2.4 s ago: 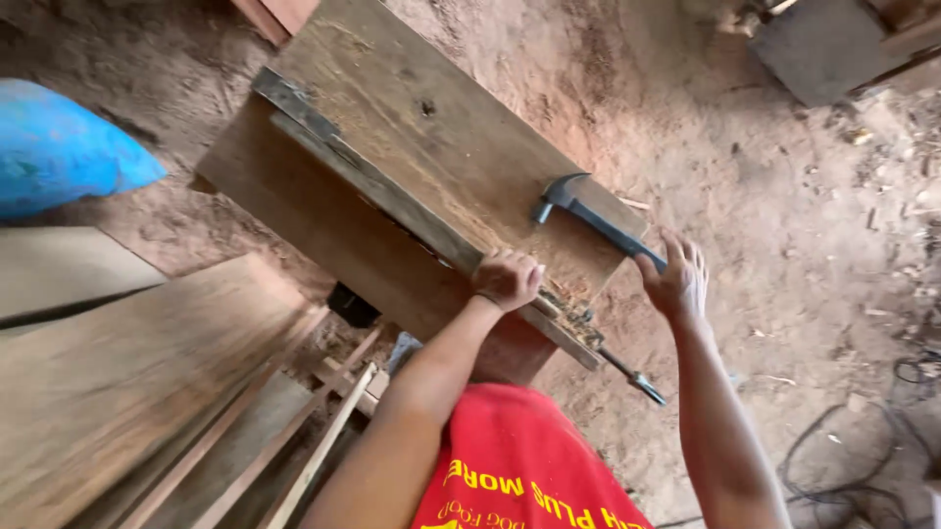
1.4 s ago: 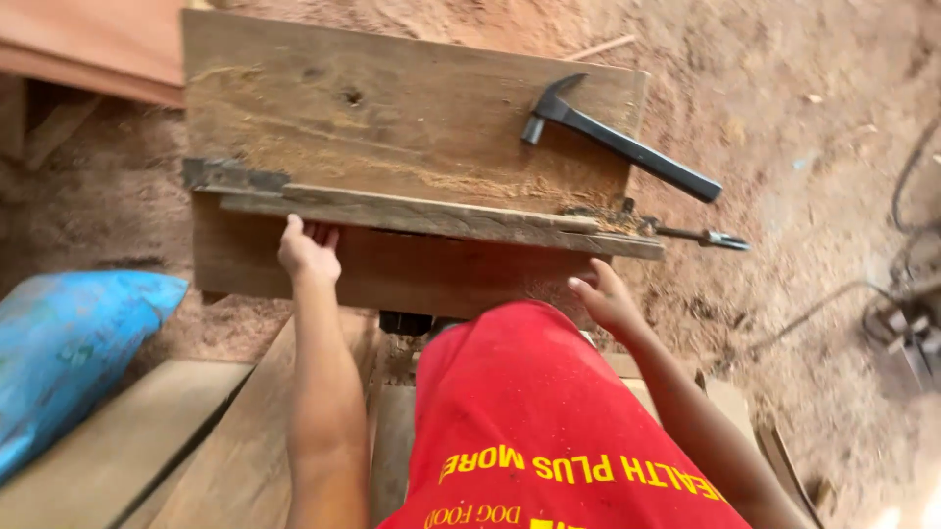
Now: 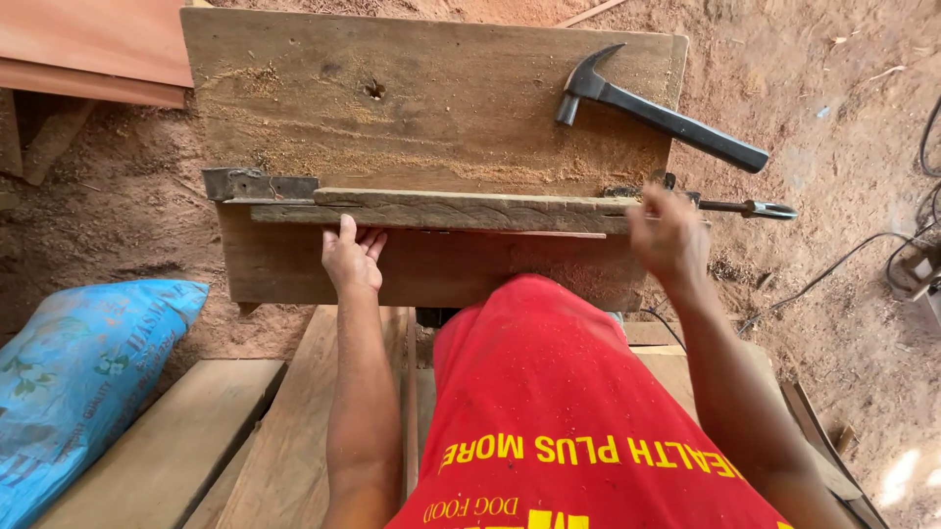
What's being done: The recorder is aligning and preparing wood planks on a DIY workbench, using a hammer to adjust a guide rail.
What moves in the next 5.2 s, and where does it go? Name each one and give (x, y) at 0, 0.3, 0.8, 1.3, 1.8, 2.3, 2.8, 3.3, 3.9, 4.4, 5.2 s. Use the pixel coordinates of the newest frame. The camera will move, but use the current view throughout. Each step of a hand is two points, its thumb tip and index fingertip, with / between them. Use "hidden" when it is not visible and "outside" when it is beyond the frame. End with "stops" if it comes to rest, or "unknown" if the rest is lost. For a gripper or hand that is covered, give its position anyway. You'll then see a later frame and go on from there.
black claw hammer: (657, 116) (662, 129) (790, 196) (779, 217) (775, 208) (673, 161) (617, 127) (617, 127) (617, 127) (617, 127) (592, 145)
thin reddish wood plank: (463, 232) (470, 235) (479, 233) (476, 229) (472, 231) (473, 231) (468, 229) (479, 223) (440, 225) (414, 224) (410, 229)
left hand: (345, 218)/(340, 213) (348, 214)/(348, 215) (349, 214)/(341, 212) (345, 208)/(339, 205) (344, 206)/(339, 203) (354, 209)/(354, 210) (351, 210)/(356, 209) (352, 213)/(361, 214) (347, 215)/(361, 210) (322, 220)/(341, 201) (366, 204)/(346, 213)
right hand: (629, 213)/(644, 193) (611, 128)/(629, 87) (709, 166)/(718, 117) (704, 190)/(707, 150) (686, 190)/(682, 151) (625, 151)/(623, 113) (572, 245)/(584, 242) (595, 238)/(587, 236) (596, 235)/(600, 243) (564, 250)/(580, 251) (608, 149)/(625, 118)

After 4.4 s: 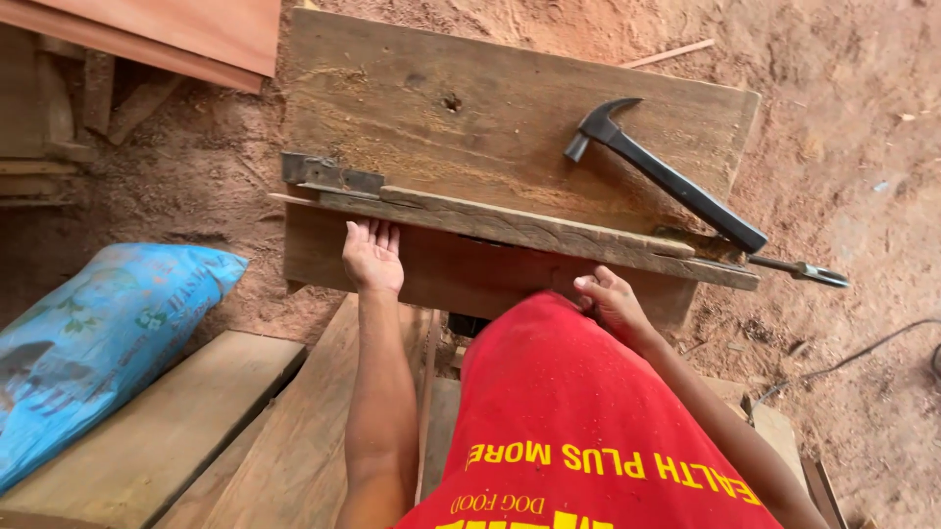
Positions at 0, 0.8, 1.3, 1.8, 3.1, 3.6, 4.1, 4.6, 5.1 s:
black claw hammer: (665, 176) (614, 186) (383, 165) (251, 166) (488, 256) (589, 244) (640, 251) (645, 168) (645, 168)
thin reddish wood plank: (434, 240) (429, 244) (406, 248) (398, 236) (390, 228) (400, 226) stops
left hand: (346, 224)/(366, 209) (390, 214)/(369, 220) (377, 219)/(379, 219) (377, 217)/(377, 221) (361, 204)/(363, 204) (362, 203)/(358, 202) (364, 205)/(364, 209) (358, 202)/(361, 199) (364, 213)/(373, 213)
right hand: (578, 283)/(594, 286) (632, 191)/(652, 163) (425, 163)/(430, 127) (315, 167)/(300, 117) (521, 262)/(536, 257) (597, 250)/(609, 250) (619, 257)/(642, 251) (570, 300)/(574, 298) (550, 302)/(563, 260)

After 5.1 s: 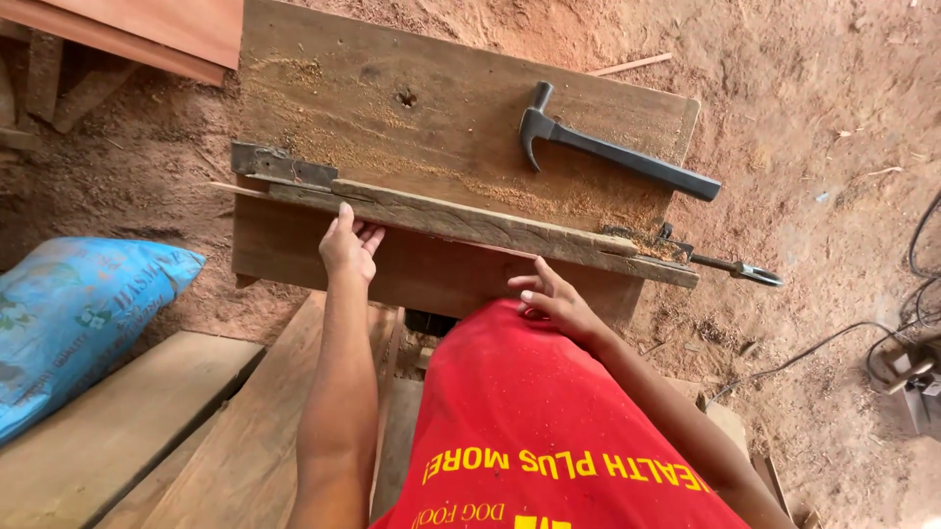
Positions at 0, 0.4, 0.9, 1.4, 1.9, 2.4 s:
thin reddish wood plank: (382, 225) (381, 224) (376, 219) (378, 217) (373, 220) (355, 226)
left hand: (343, 205)/(353, 207) (351, 208)/(354, 208) (346, 208)/(351, 203) (345, 207)/(355, 200) (339, 206)/(346, 201) (326, 207)/(324, 207)
right hand: (526, 295)/(541, 256) (516, 280)/(528, 278) (517, 280)/(521, 262) (516, 283)/(520, 272) (511, 286)/(520, 278) (501, 327)/(504, 268)

